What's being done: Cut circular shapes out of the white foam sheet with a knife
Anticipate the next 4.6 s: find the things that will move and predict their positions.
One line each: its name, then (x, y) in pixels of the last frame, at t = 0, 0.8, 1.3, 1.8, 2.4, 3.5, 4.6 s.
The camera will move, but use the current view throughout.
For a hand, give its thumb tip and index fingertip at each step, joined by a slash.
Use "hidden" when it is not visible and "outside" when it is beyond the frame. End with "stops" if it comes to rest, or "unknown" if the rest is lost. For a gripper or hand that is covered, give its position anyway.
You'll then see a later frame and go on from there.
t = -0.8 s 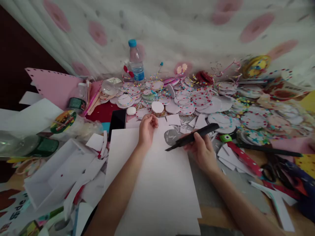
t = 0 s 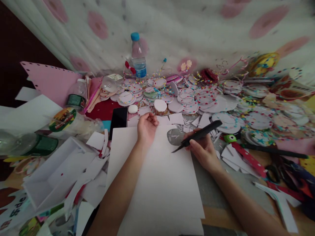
black utility knife: (198, 135) (197, 135) (194, 133) (196, 131) (197, 131) (202, 130) (202, 130)
right hand: (190, 140)/(195, 131) (183, 143)/(190, 133) (179, 147)/(184, 132) (183, 140)/(187, 129) (182, 140)/(187, 130) (186, 138)/(192, 130) (186, 139)/(192, 131)

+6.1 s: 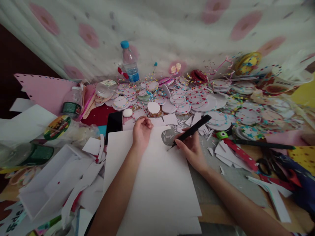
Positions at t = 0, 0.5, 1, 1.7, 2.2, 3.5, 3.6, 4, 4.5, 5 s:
black utility knife: (191, 130) (193, 129) (195, 131) (196, 130) (197, 133) (198, 135) (199, 135) (200, 135) (201, 134) (212, 134)
right hand: (177, 140)/(183, 131) (178, 139)/(184, 131) (178, 139)/(186, 133) (179, 139)/(186, 133) (177, 140)/(189, 134) (179, 141)/(189, 136) (180, 141)/(190, 136) (180, 140)/(190, 136) (182, 140)/(191, 135) (190, 136)/(202, 134)

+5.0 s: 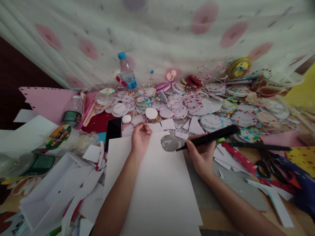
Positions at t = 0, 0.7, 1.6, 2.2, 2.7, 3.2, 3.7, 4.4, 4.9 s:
black utility knife: (208, 138) (215, 144) (199, 164) (198, 169) (201, 170) (209, 167) (213, 164) (205, 164) (221, 164)
left hand: (144, 125)/(144, 126) (159, 133)/(160, 135) (157, 132)/(158, 135) stops
right hand: (187, 141)/(199, 139) (192, 136)/(188, 139) (175, 149)/(178, 153) (175, 150)/(178, 159) (176, 151)/(180, 159) (182, 150)/(181, 152) (188, 145)/(187, 149) (181, 149)/(180, 151) (195, 145)/(192, 149)

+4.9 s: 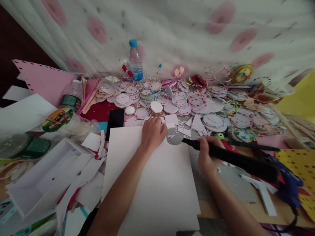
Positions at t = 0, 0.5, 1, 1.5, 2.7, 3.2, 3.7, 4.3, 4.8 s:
black utility knife: (226, 156) (209, 139) (209, 139) (211, 150) (193, 196) (191, 197) (191, 198) (192, 199) (199, 200)
right hand: (202, 138)/(198, 142) (199, 135)/(194, 146) (199, 134)/(194, 143) (190, 144)/(182, 141) (171, 173)/(172, 168) (171, 175)/(170, 171) (171, 177)/(171, 172) (172, 179)/(172, 175) (177, 180)/(174, 177)

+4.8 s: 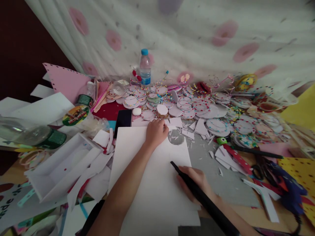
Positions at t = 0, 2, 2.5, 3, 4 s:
black utility knife: (201, 196) (241, 162) (262, 162) (294, 163) (187, 131)
white foam sheet with a round hole: (155, 179) (165, 175) (181, 205) (187, 201) (193, 197)
left hand: (165, 125)/(165, 127) (174, 122)/(169, 119) (81, 136)/(82, 134) unknown
right hand: (180, 177)/(178, 174) (220, 140)/(226, 138) unknown

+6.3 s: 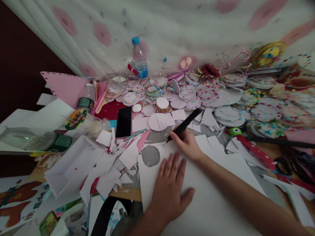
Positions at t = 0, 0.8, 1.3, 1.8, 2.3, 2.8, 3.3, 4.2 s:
black utility knife: (185, 125) (185, 124) (186, 124) (189, 124) (190, 124) (191, 125) (218, 131) hidden
white foam sheet with a round hole: (199, 195) (199, 195) (199, 195) (199, 195) (199, 195) (199, 195) (199, 195) (189, 196)
right hand: (170, 133)/(173, 134) (171, 133)/(173, 134) (171, 131)/(174, 133) (172, 131)/(177, 134) (174, 130)/(178, 134) (175, 129)/(180, 135) (194, 129)/(200, 132) unknown

